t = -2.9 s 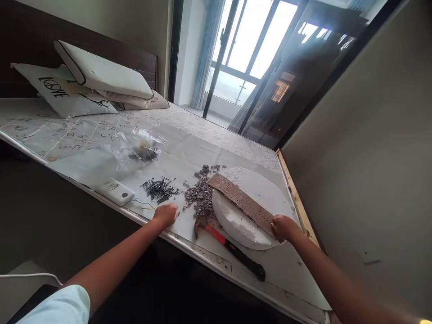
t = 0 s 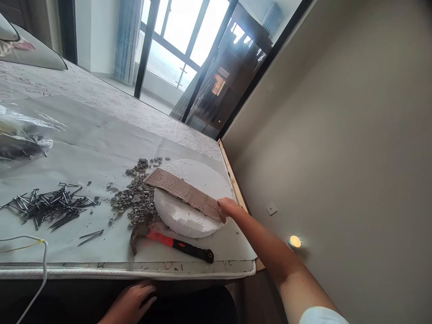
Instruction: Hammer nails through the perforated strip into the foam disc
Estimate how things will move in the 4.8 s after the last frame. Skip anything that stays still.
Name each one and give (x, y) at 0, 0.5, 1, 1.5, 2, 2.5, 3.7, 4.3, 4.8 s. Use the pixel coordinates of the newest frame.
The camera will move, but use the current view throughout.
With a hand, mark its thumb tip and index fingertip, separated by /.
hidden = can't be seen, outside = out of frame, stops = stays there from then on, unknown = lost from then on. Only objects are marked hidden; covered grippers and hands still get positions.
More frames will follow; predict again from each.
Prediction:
dark metal nail: hidden hidden (220, 205) (154, 287) (99, 246) (105, 239) (105, 239) (105, 239) hidden
dark metal nail: hidden hidden hidden hidden hidden hidden hidden (213, 252) (105, 250)
left hand: (155, 296)/(155, 299) (153, 298)/(154, 300) (152, 307)/(155, 306) (146, 291)/(149, 295) (89, 252)/(86, 258) (141, 280)/(143, 279) (204, 208)/(202, 210) (198, 256)/(199, 256) (99, 253)/(96, 257)

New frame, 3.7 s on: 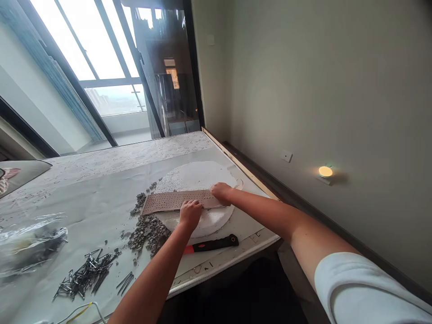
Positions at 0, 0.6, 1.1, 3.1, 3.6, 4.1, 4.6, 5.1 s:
dark metal nail: hidden (195, 260) (126, 298) (110, 314) (110, 314) (110, 314) (110, 314) hidden
dark metal nail: hidden hidden hidden hidden (202, 199) (190, 228) (165, 306) (133, 287)
left hand: (201, 208)/(202, 211) (201, 261)/(208, 258) (133, 298)/(136, 301) unknown
right hand: (224, 201)/(217, 196) (203, 254)/(200, 255) (202, 317)/(197, 313) (212, 201)/(211, 200) (212, 201)/(209, 201) (195, 220)/(195, 222) (183, 311)/(180, 298) (207, 279)/(203, 276)

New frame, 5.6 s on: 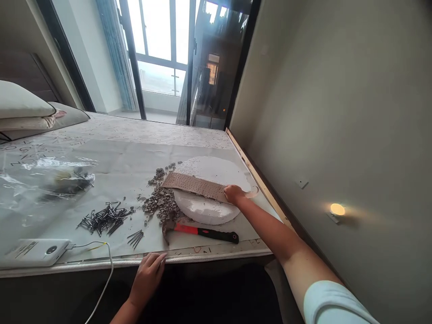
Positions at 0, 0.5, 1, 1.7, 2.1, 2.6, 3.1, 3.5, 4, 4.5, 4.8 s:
dark metal nail: hidden hidden hidden hidden hidden (223, 190) (218, 216) (199, 248) (157, 239) (153, 233) (153, 237)
left hand: (164, 259)/(168, 253) (165, 259)/(169, 251) (169, 256)/(173, 250) (218, 197)/(218, 200) (217, 197)/(217, 199) (216, 201)/(216, 203) (222, 221)/(222, 218) (197, 249)/(200, 252) (159, 242)/(163, 241) (151, 236)/(152, 232) (190, 215)/(194, 210)
right hand: (224, 195)/(226, 193) (226, 194)/(226, 193) (223, 198)/(224, 193) (221, 196)/(222, 191) (222, 194)/(223, 192) (226, 187)/(226, 189) (218, 216)/(221, 222) (201, 247)/(204, 254) (210, 214)/(208, 213) (225, 192)/(225, 194) (226, 193)/(224, 194)

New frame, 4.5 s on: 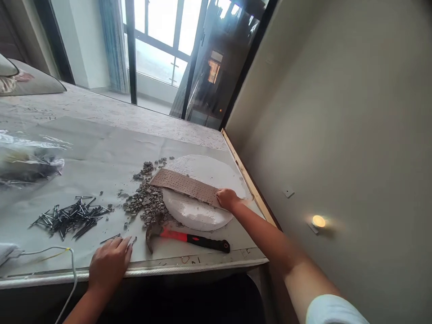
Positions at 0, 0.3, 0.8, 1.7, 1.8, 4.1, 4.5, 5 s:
left hand: (131, 245)/(132, 239) (182, 222)/(187, 216) (207, 209)/(212, 203) (208, 199)/(211, 200) (209, 198)/(212, 200) (205, 208)/(208, 208) stops

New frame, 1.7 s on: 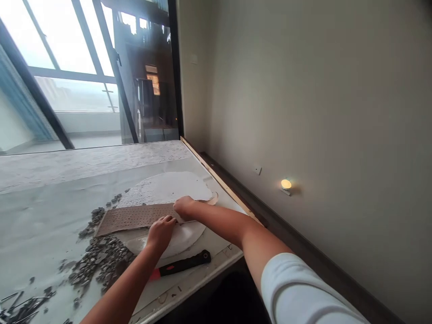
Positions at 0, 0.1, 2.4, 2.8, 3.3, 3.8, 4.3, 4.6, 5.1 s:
dark metal nail: hidden hidden hidden hidden hidden hidden hidden (179, 219) (189, 313)
left hand: (171, 226)/(177, 225) (171, 225)/(177, 224) (171, 237)/(176, 235) (172, 237)/(177, 236) (172, 236)/(176, 235) (172, 235)/(176, 235) (171, 233)/(175, 234) (171, 237)/(175, 237) (186, 318)/(190, 310)

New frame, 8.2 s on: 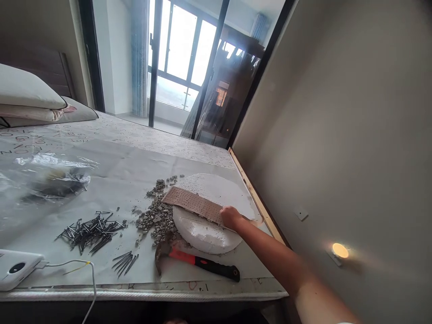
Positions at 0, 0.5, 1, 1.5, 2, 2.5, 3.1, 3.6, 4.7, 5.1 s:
dark metal nail: hidden hidden (223, 212) outside (141, 266) hidden hidden hidden hidden hidden
small bunch of nails: (123, 262) (123, 262) (123, 262) (123, 262) (123, 262) (130, 256) (126, 258) (127, 256) stops
right hand: (224, 219)/(224, 219) (226, 215)/(225, 213) (224, 215)/(224, 217) outside outside outside outside outside outside outside

